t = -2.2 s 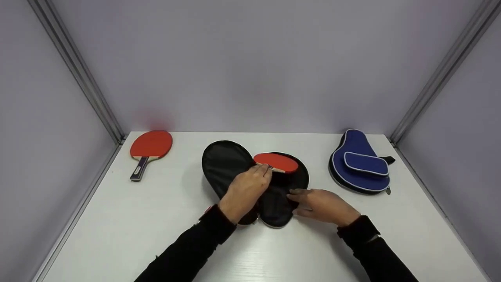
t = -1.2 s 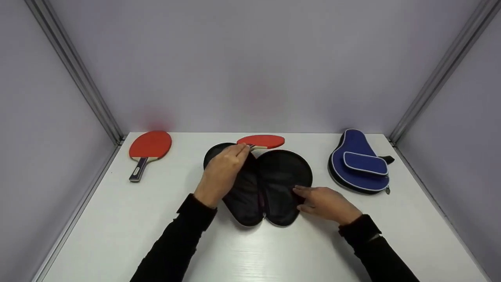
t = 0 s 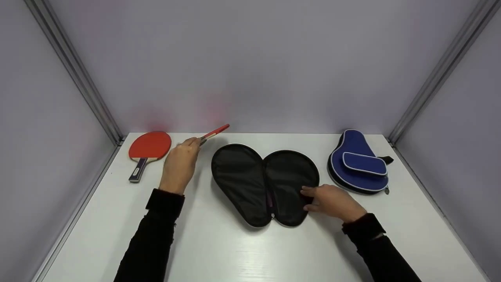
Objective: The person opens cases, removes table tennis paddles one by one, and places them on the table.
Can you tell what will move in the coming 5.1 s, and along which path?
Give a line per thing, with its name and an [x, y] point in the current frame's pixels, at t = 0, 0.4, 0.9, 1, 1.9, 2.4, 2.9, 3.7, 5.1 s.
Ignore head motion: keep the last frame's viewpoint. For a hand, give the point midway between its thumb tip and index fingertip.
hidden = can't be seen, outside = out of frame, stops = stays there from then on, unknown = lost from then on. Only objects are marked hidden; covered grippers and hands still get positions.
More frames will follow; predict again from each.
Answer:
red table tennis paddle with dark handle: [213, 133] [196, 141] [192, 145] [192, 146] [187, 149] stops
maroon paddle case with black lining: [265, 184] [266, 184] [266, 184] [266, 184] [266, 184] [266, 184] [266, 185] [264, 186] [252, 195]
left hand: [202, 144] [192, 149] [186, 160] [185, 162] [179, 168] [200, 164] [213, 157] [230, 149] [247, 168]
right hand: [302, 200] [303, 200] [303, 200] [303, 200] [302, 200] [302, 200] [303, 200] [297, 201] [284, 210]

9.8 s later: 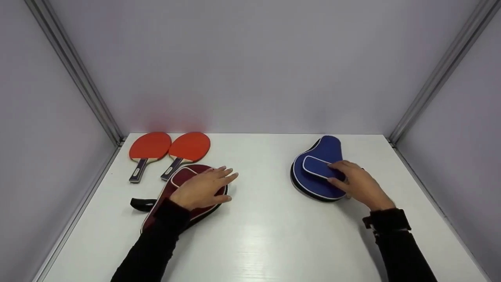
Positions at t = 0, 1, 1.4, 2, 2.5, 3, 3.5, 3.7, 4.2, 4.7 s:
blue paddle case with white trim: [320, 169] [295, 177] [288, 181] [287, 182] [285, 180] [282, 179] [275, 175] [274, 175] [276, 174] [284, 185]
left hand: [234, 186] [270, 180] [281, 184] [283, 186] [283, 183] [282, 182] [278, 176] [278, 176] [284, 180] [298, 193]
right hand: [328, 172] [303, 180] [296, 185] [301, 181] [317, 188] [316, 194] [311, 198] [304, 202] [311, 197] [327, 186]

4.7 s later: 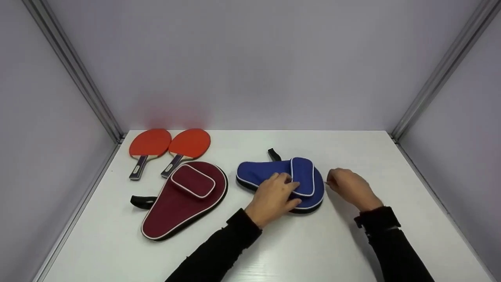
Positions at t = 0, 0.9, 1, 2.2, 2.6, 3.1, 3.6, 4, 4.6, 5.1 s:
blue paddle case with white trim: [285, 182] [288, 183] [287, 183] [284, 176] [279, 170] [278, 170] [284, 170] [293, 179] [294, 186] [290, 183]
left hand: [299, 190] [272, 182] [271, 181] [270, 175] [267, 172] [266, 171] [276, 179] [294, 194] [302, 209] [301, 204]
right hand: [328, 183] [329, 182] [329, 182] [327, 183] [320, 185] [305, 192] [318, 184] [329, 178] [327, 178] [322, 180]

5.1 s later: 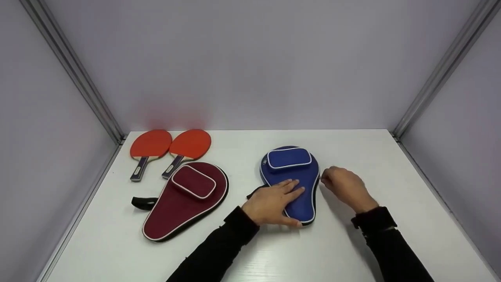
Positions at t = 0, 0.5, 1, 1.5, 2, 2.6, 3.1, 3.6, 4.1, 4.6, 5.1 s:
blue paddle case with white trim: [291, 183] [284, 177] [275, 172] [275, 172] [273, 178] [279, 181] [276, 178] [271, 174] [270, 173] [271, 174] [282, 185]
left hand: [302, 204] [297, 198] [290, 191] [290, 191] [292, 195] [284, 187] [277, 180] [272, 176] [271, 175] [273, 179] [284, 194]
right hand: [323, 180] [313, 186] [308, 193] [313, 200] [321, 191] [328, 184] [330, 184] [325, 187] [316, 195] [311, 193] [314, 180]

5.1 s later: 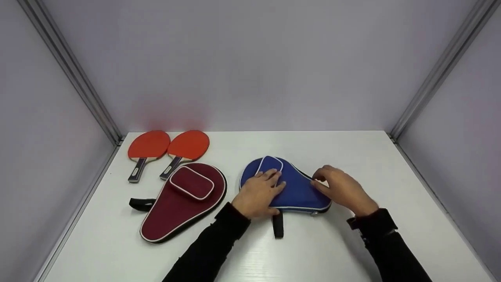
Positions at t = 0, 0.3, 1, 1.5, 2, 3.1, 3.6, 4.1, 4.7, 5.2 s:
blue paddle case with white trim: [281, 186] [290, 196] [293, 203] [275, 197] [270, 196] [268, 187] [264, 182] [258, 181] [250, 180] [248, 181]
left hand: [283, 195] [282, 204] [283, 195] [268, 177] [282, 192] [278, 187] [272, 175] [244, 154] [230, 158] [229, 167]
right hand: [312, 181] [309, 183] [307, 184] [304, 192] stops

